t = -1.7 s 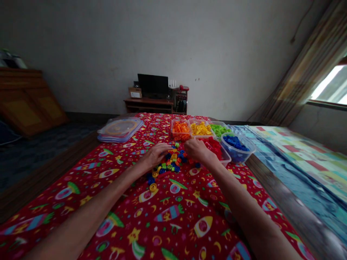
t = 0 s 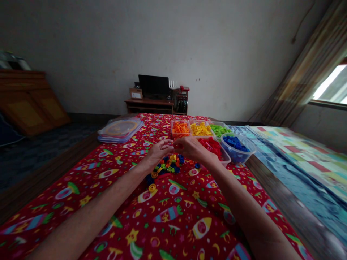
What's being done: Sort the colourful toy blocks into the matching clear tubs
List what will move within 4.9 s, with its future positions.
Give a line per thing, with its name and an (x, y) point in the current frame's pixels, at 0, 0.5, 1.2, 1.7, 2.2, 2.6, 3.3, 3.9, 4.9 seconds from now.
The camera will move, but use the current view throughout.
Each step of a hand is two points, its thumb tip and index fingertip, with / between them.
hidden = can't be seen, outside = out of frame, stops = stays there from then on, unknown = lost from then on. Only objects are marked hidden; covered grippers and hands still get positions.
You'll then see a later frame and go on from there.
left hand: (175, 148)/(174, 143) (161, 145)/(163, 145) (152, 164)/(158, 159) (158, 161)/(160, 158) (164, 151)/(163, 155) (167, 148)/(164, 149) (158, 142)/(161, 147) (151, 153)/(154, 156) (157, 152)/(155, 153)
right hand: (173, 150)/(173, 150) (201, 140)/(199, 140) (202, 135)/(202, 136) (174, 159)/(170, 161) (168, 157)/(163, 150) (165, 151)/(163, 150) (168, 150)/(167, 154) (199, 117)/(199, 117) (166, 152)/(162, 152)

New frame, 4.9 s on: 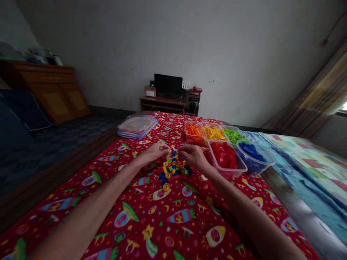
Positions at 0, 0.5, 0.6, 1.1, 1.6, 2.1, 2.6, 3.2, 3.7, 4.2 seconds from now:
yellow toy block: hidden (180, 151) (179, 152) (177, 155) (179, 154) (182, 151) (183, 151) (197, 137) hidden hidden
left hand: (172, 152)/(170, 152) (170, 157)/(167, 159) (166, 163)/(164, 163) (175, 156)/(175, 153) (170, 161)/(169, 160) (177, 158)/(179, 159) (181, 153)/(177, 148) (179, 148)/(177, 147) (172, 148)/(172, 148) (171, 149)/(173, 149)
right hand: (181, 153)/(177, 152) (179, 154)/(180, 157) (179, 154)/(179, 156) (178, 158)/(174, 153) (180, 157)/(176, 153) (182, 154)/(181, 154) (183, 154)/(180, 151) (199, 140)/(196, 139) (214, 119)/(213, 118) (186, 147)/(184, 149)

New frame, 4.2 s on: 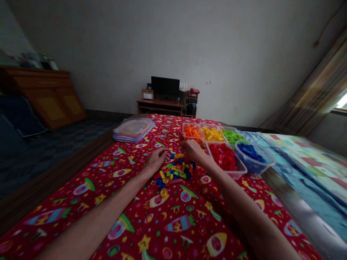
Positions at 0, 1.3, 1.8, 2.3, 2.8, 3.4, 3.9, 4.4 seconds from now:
blue toy block: hidden (169, 153) (171, 152) (178, 149) hidden hidden hidden hidden
left hand: (169, 152)/(171, 152) (170, 152)/(169, 149) (172, 151)/(170, 148) (175, 150)/(174, 149) (174, 159)/(176, 158) (177, 164)/(178, 159) (176, 162)/(177, 161) (179, 154)/(179, 158)
right hand: (184, 150)/(182, 152) (186, 150)/(179, 149) (182, 149)/(177, 153) (181, 151)/(180, 149) (248, 136)/(247, 138) (183, 159)/(181, 162) (183, 161)/(180, 160) (180, 158)/(177, 155)

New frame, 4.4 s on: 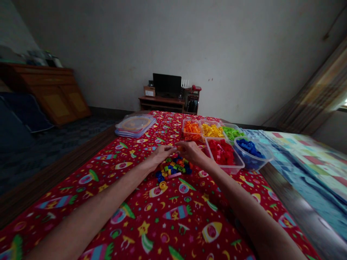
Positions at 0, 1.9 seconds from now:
left hand: (178, 148)/(178, 153) (167, 152)/(170, 154)

